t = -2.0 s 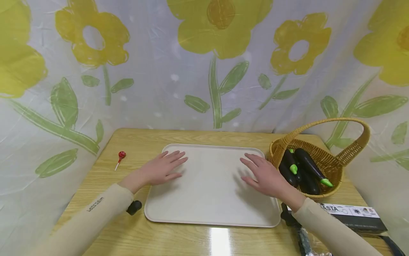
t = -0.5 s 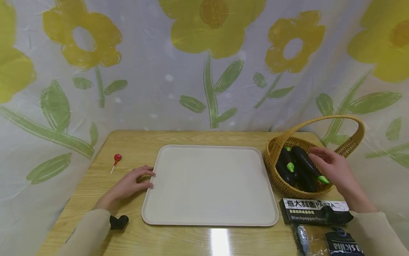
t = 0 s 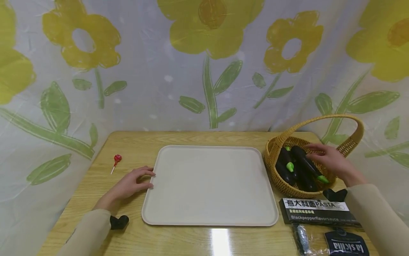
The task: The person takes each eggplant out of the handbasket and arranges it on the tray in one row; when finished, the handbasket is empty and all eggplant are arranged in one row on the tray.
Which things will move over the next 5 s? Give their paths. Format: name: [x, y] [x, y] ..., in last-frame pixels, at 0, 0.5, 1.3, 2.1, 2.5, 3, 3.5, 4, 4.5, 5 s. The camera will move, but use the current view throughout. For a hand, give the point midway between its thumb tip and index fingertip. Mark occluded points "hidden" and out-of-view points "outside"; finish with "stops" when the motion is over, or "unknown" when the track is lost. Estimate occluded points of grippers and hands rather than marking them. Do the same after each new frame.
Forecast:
dark purple eggplant with green stem: [305, 161] [303, 161] [301, 161] [298, 161] [300, 167] [279, 169] [233, 161] [194, 164] [179, 164] [175, 165]
right hand: [298, 150] [295, 155] [291, 158] [291, 154] [294, 162] [275, 163] [227, 157] [186, 161] [171, 162] [168, 161]

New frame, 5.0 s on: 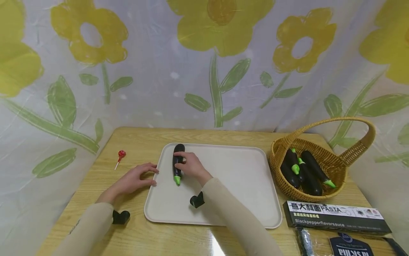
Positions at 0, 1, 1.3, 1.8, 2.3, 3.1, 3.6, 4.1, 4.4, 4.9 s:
right hand: [171, 159] [172, 159] [174, 159] [181, 160] [198, 174] [253, 185] [293, 161] [294, 144] [289, 145] [281, 150]

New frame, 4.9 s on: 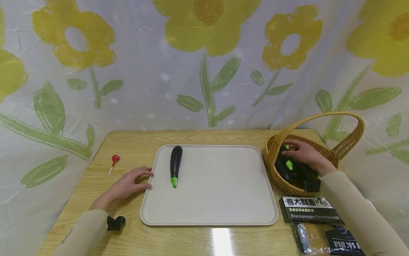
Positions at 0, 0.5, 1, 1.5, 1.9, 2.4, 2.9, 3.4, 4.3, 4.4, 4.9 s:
dark purple eggplant with green stem: [286, 156] [287, 157] [289, 157] [290, 154] [291, 160] [293, 171] [290, 181] [267, 177] [219, 173] [214, 172] [200, 168]
right hand: [275, 147] [276, 150] [279, 150] [282, 149] [285, 155] [289, 166] [286, 175] [262, 174] [213, 172] [208, 170] [193, 167]

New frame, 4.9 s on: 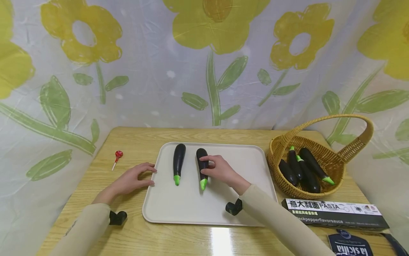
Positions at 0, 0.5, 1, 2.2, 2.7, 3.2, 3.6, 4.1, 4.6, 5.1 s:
dark purple eggplant with green stem: [203, 167] [195, 164] [191, 163] stops
right hand: [196, 166] [188, 161] [184, 161] [184, 162] [199, 176] [229, 190] [246, 190] [286, 163] [303, 150] [297, 144]

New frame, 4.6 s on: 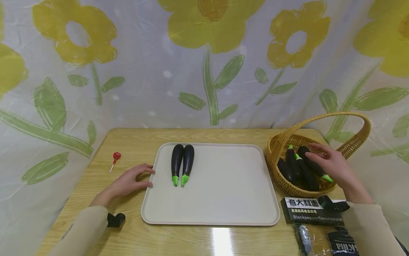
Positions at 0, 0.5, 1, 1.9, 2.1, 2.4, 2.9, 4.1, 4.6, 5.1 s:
dark purple eggplant with green stem: [293, 162] [293, 162] [293, 162] [291, 162] [291, 162] [290, 163] [290, 163] [301, 149] [303, 154] [299, 163]
right hand: [301, 148] [295, 143] [285, 144] [281, 149] [281, 151] [280, 154] [276, 158] [291, 143] [295, 147] [293, 155]

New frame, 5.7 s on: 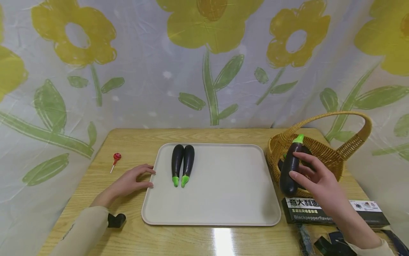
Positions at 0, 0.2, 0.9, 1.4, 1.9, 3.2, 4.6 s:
dark purple eggplant with green stem: [291, 166] [278, 169] [230, 165] [209, 166] [203, 165] [199, 165] [199, 166]
right hand: [285, 162] [272, 164] [222, 158] [201, 160] [194, 160] [193, 166] [193, 166]

